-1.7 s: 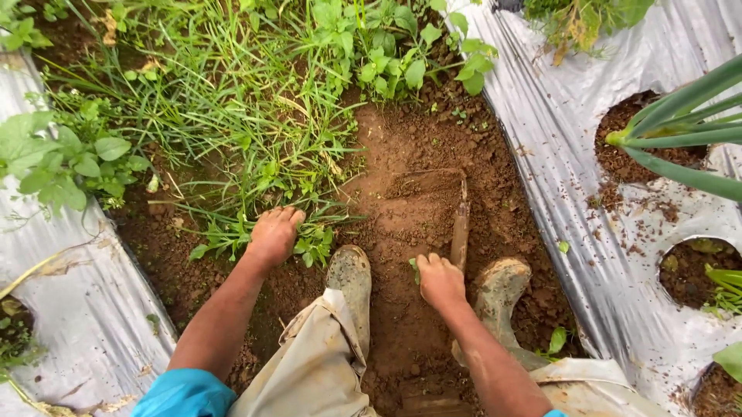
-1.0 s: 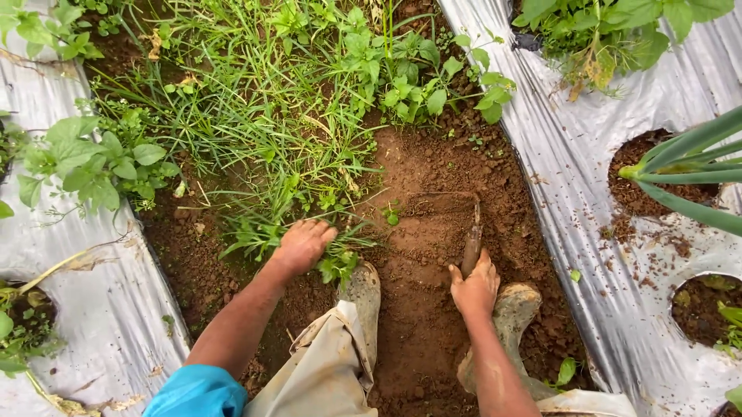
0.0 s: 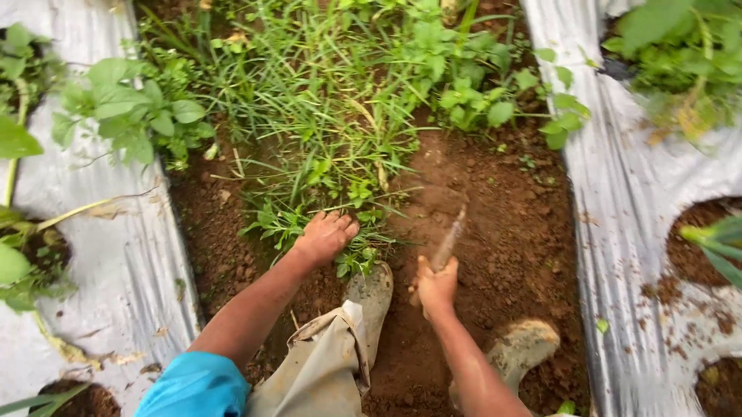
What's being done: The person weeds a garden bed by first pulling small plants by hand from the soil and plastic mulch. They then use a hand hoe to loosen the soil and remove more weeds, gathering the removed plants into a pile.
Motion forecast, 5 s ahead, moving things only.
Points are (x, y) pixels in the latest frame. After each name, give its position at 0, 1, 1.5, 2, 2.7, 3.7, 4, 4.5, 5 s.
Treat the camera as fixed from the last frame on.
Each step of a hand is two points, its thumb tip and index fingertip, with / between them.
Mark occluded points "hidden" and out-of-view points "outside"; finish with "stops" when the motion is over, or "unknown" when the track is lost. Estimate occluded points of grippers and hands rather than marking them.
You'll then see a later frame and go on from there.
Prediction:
hand hoe with wooden handle: (450, 237) (418, 249) (437, 229) (417, 224) (397, 241) (445, 201) (458, 207) (450, 200) (439, 174)
bunch of pulled green weeds: (319, 234) (321, 261) (317, 263) stops
left hand: (343, 239)/(353, 229) (348, 255)/(359, 244) (345, 253)/(350, 245) (347, 251)/(350, 244) (343, 251)/(354, 233) (341, 254)/(347, 243) stops
right hand: (421, 255)/(433, 254) (396, 285)/(407, 279) (401, 254)/(412, 252) (393, 250)/(404, 248) (386, 279)/(396, 270) (413, 228)/(428, 225) (422, 227)/(436, 222) (414, 223)/(428, 219) (407, 197)/(419, 193)

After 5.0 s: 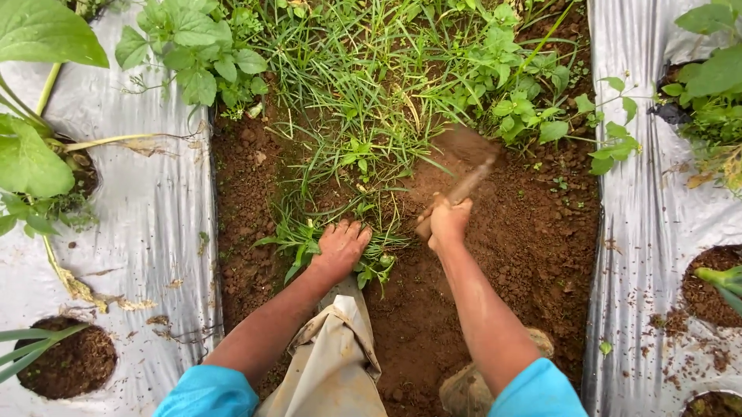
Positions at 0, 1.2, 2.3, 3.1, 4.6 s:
hand hoe with wooden handle: (468, 182) (482, 181) (430, 196) (420, 186) (398, 171)
right hand: (440, 198)/(452, 196) (447, 197)/(459, 196) (416, 227)/(428, 220) (406, 205)/(417, 200) (380, 207)/(386, 199)

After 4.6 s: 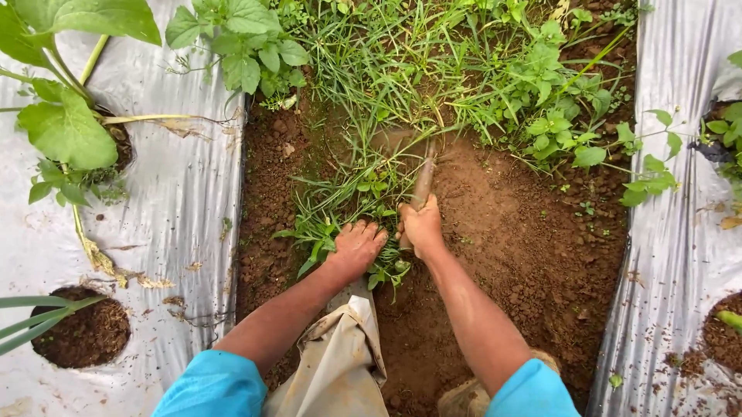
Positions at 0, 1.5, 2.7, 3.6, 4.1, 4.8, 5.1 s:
hand hoe with wooden handle: (425, 176) (432, 191) (430, 182) (417, 198) (416, 223) (491, 211) (432, 220)
left hand: (373, 248)/(379, 241) (383, 243)/(386, 238) (380, 246)/(383, 240) (384, 243)/(387, 237) (387, 242)/(397, 234) (375, 242)/(393, 226) (382, 242)/(385, 236)
right hand: (403, 211)/(410, 204) (413, 224)/(422, 218) (411, 213)/(420, 210) (409, 225)/(417, 216) (412, 260)/(414, 248) (452, 232)/(465, 231) (420, 253)/(429, 246)

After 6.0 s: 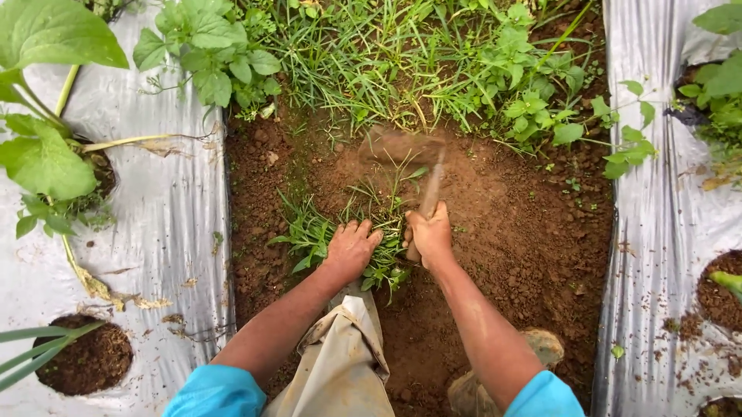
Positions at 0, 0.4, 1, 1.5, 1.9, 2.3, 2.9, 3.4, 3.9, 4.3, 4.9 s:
hand hoe with wooden handle: (432, 185) (455, 181) (454, 207) (423, 251) (512, 222) (524, 236) (521, 242) stops
bunch of pulled green weeds: (347, 241) (347, 241) (349, 242) (360, 226) (339, 182) (338, 230) (344, 231) (322, 255) (331, 256) (327, 268) (331, 270)
left hand: (371, 245)/(379, 237) (374, 246)/(377, 239) (374, 248)/(380, 244) (397, 238)/(396, 234) (348, 180)/(371, 158) (353, 235)/(374, 227) (366, 236)/(370, 231) (337, 260)/(359, 249) (351, 258)/(362, 254) (355, 269)/(358, 268) (358, 274)/(358, 273)
right hand: (410, 216)/(420, 209) (427, 208)/(439, 203) (427, 239)/(438, 232) (409, 284)/(417, 273) (477, 249)/(488, 241) (484, 255)/(520, 245) (411, 229)/(410, 198) (323, 208)/(317, 179) (432, 229)/(440, 219) (370, 196)/(380, 175) (422, 192)/(430, 184)

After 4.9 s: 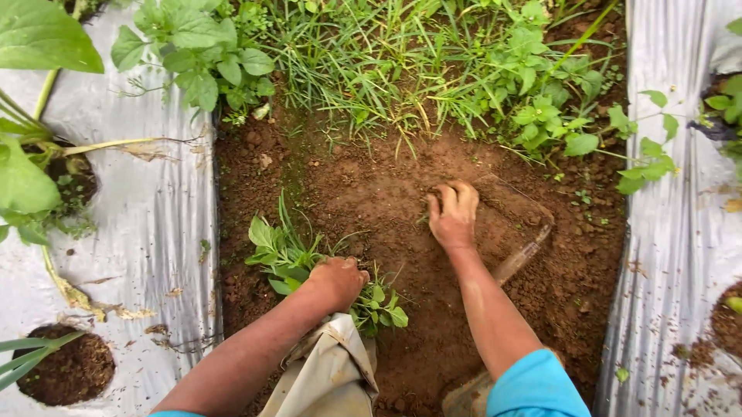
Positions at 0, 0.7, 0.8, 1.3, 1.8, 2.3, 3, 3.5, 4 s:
bunch of pulled green weeds: (327, 278) (324, 269) (325, 265) (332, 252) (350, 216) (520, 213) outside outside outside
left hand: (355, 284)/(355, 282) (355, 281)/(362, 276) (357, 277)/(362, 272) (369, 265)/(378, 258) (359, 254)/(372, 239) (553, 354)/(572, 298) outside outside outside
right hand: (424, 198)/(432, 190) (418, 245)/(423, 231) (430, 243)/(438, 235) (429, 266)/(435, 253) (509, 261)/(508, 257) (637, 359)/(635, 323) outside outside outside

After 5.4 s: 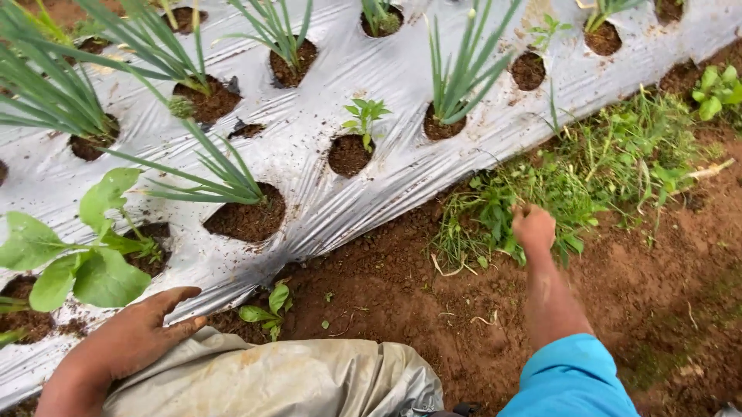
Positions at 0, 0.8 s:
left hand: (204, 321)/(204, 291) (73, 378)/(48, 356)
right hand: (514, 211)/(519, 210) (354, 297)/(322, 269)

